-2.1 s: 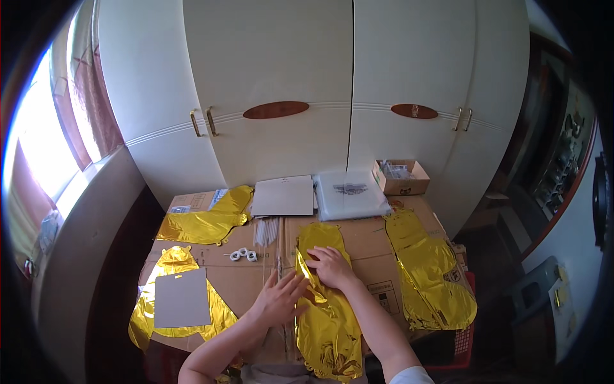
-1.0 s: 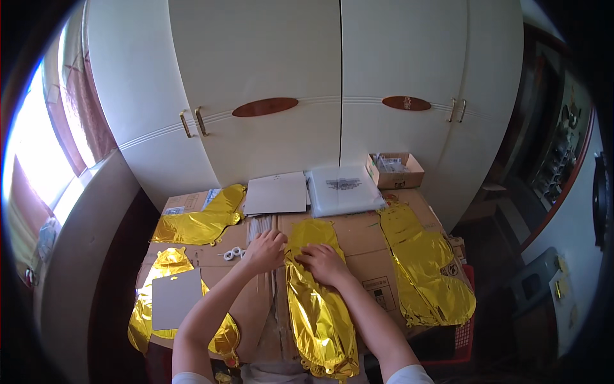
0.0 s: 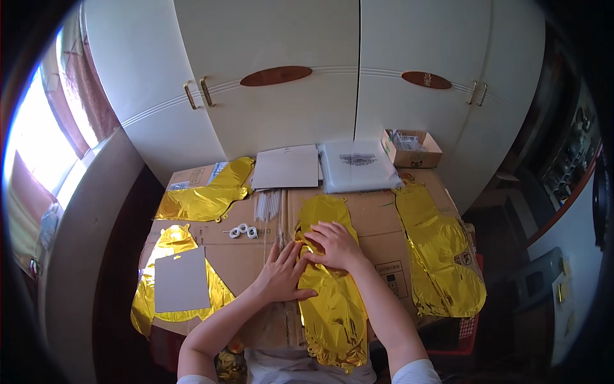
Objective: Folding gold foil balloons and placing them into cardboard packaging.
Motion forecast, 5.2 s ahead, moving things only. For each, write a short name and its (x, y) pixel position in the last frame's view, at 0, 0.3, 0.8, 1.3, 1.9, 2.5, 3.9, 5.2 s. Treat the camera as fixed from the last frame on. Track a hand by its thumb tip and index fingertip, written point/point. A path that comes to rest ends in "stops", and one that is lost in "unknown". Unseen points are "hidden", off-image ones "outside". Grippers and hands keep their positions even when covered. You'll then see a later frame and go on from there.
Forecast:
left hand: (314, 292)/(306, 251) (310, 275)/(305, 238) (306, 277)/(303, 235) (311, 304)/(316, 264) (305, 319)/(312, 272) (310, 310)/(318, 277) (314, 322)/(320, 280) (317, 322)/(327, 285)
right hand: (308, 254)/(308, 232) (307, 259)/(309, 230) (308, 259)/(309, 230) (311, 257)/(309, 232) (307, 260)/(310, 232) (308, 260)/(310, 232) (310, 249)/(310, 236) (307, 267)/(300, 259)

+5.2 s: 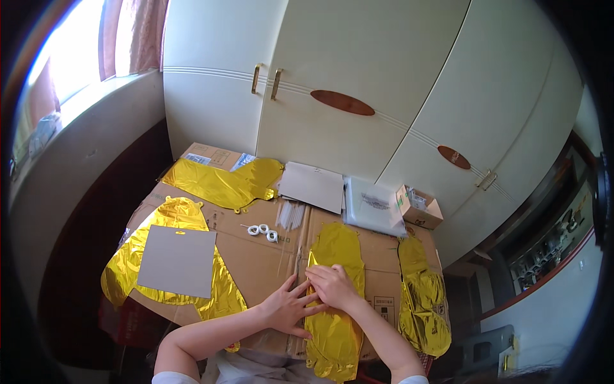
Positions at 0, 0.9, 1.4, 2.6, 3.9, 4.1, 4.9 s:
left hand: (311, 336)/(327, 304) (312, 335)/(328, 304) (309, 336)/(325, 305) (299, 297)/(306, 273) (296, 310)/(313, 258) (295, 314)/(315, 262) (300, 317)/(302, 271)
right hand: (313, 283)/(308, 274) (312, 255)/(312, 246) (318, 284)/(311, 276) stops

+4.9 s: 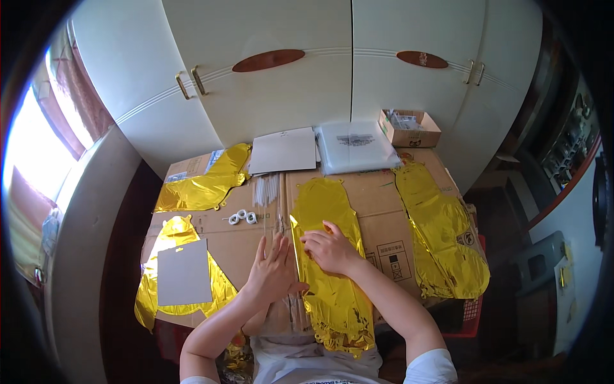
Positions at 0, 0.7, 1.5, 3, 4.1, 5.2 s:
left hand: (305, 290)/(289, 243) (308, 314)/(297, 268) (324, 300)/(322, 263) (298, 220)/(296, 203) (321, 344)/(329, 347) (326, 350)/(333, 356)
right hand: (311, 249)/(306, 245) (309, 248)/(307, 245) (347, 222)/(348, 207) (351, 193)/(344, 183) (372, 336)/(368, 344) (375, 339)/(369, 346)

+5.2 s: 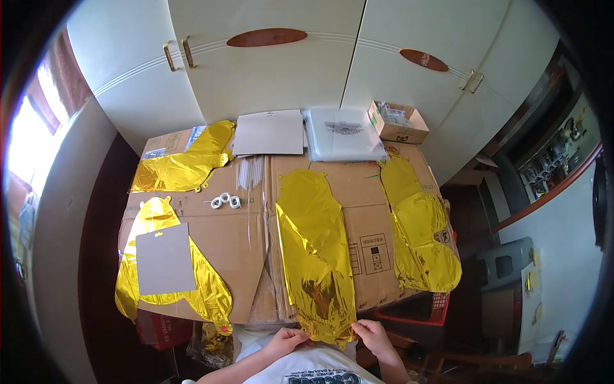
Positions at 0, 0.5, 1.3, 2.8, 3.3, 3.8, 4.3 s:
long folded gold foil balloon: (316, 252) (316, 290) stops
grey cardboard backing card: (165, 260) (165, 260) (172, 253) (303, 236) (312, 245) stops
left hand: (307, 334)/(313, 340) (309, 346)/(313, 344) (163, 264)/(139, 228) (277, 208)/(276, 202) (306, 234)/(316, 218) (322, 267)/(335, 243) (324, 263)/(337, 240)
right hand: (353, 324)/(348, 331) (362, 323)/(357, 323) outside (371, 266)/(369, 249) (338, 271)/(331, 259) (340, 274)/(332, 261) (365, 322)/(350, 300)

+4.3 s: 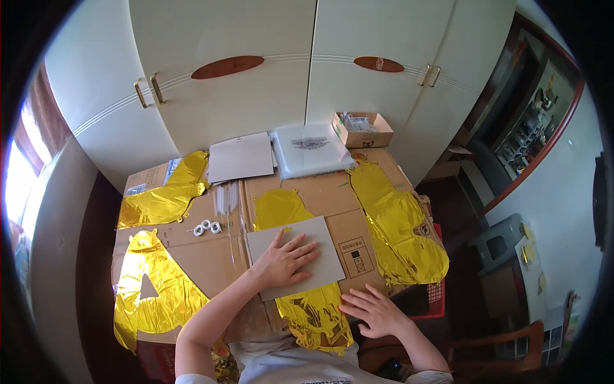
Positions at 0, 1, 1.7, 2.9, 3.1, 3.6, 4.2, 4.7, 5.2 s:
long folded gold foil balloon: (305, 298) (304, 294) (304, 297) (297, 257) stops
right hand: (360, 324)/(340, 305) (338, 310)/(324, 303) (333, 288)/(323, 283) (319, 269)/(329, 266) (318, 268)/(328, 266) (319, 267)/(330, 264) (318, 265)/(330, 258) stops

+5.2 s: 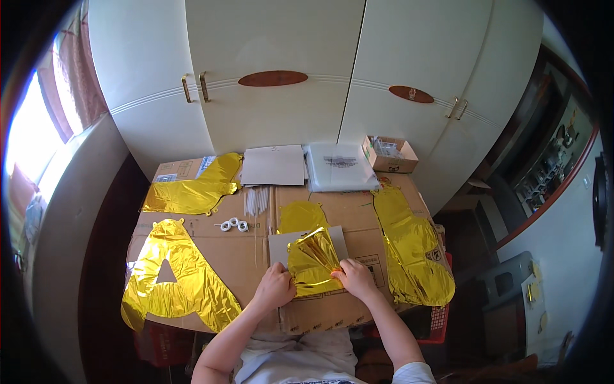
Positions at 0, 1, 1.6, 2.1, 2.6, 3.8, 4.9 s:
left hand: (291, 283)/(288, 281) (290, 281)/(287, 280) (337, 314)/(330, 283) (337, 317)/(335, 284) unknown
right hand: (331, 273)/(343, 269) (331, 271)/(341, 268) (331, 270)/(341, 267) (331, 271)/(340, 264) (338, 293)/(338, 281) (346, 234)/(352, 224) (334, 251)/(342, 231)

